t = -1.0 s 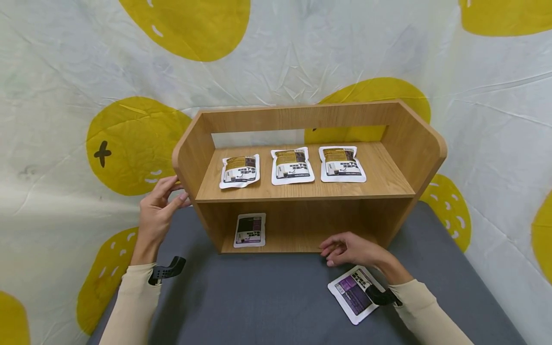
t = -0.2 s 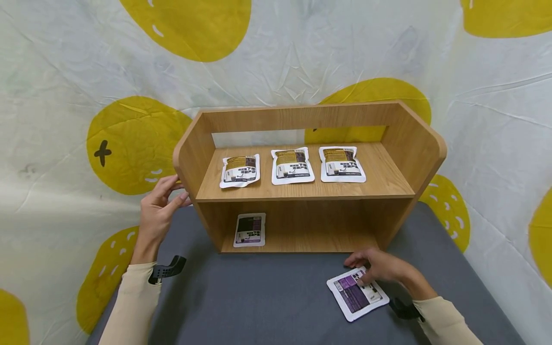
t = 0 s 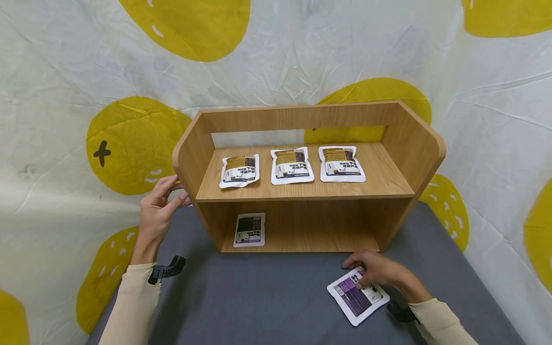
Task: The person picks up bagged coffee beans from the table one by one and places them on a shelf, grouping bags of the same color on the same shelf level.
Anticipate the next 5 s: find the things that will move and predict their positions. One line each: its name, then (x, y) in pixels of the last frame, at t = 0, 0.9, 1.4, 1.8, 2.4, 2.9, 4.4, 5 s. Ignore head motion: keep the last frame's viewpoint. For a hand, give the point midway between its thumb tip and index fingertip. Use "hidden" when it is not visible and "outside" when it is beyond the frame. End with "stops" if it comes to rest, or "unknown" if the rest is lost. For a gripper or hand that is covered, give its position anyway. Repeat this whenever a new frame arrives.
purple and white coffee bean bag: (358, 295) (360, 307) (327, 296) (312, 294) (306, 292) (297, 287) (291, 260) (290, 250)
right hand: (356, 280) (357, 287) (334, 277) (321, 275) (316, 281) (314, 285) (308, 272) (307, 261)

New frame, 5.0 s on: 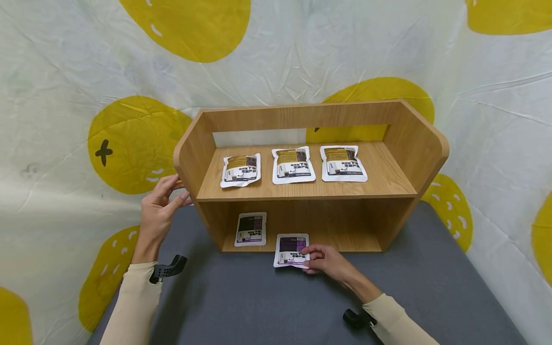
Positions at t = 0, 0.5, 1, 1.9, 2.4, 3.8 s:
purple and white coffee bean bag: (292, 250) (291, 248) (290, 239) (288, 229) stops
right hand: (308, 261) (309, 265) (308, 258) (307, 248) (309, 246) (311, 246)

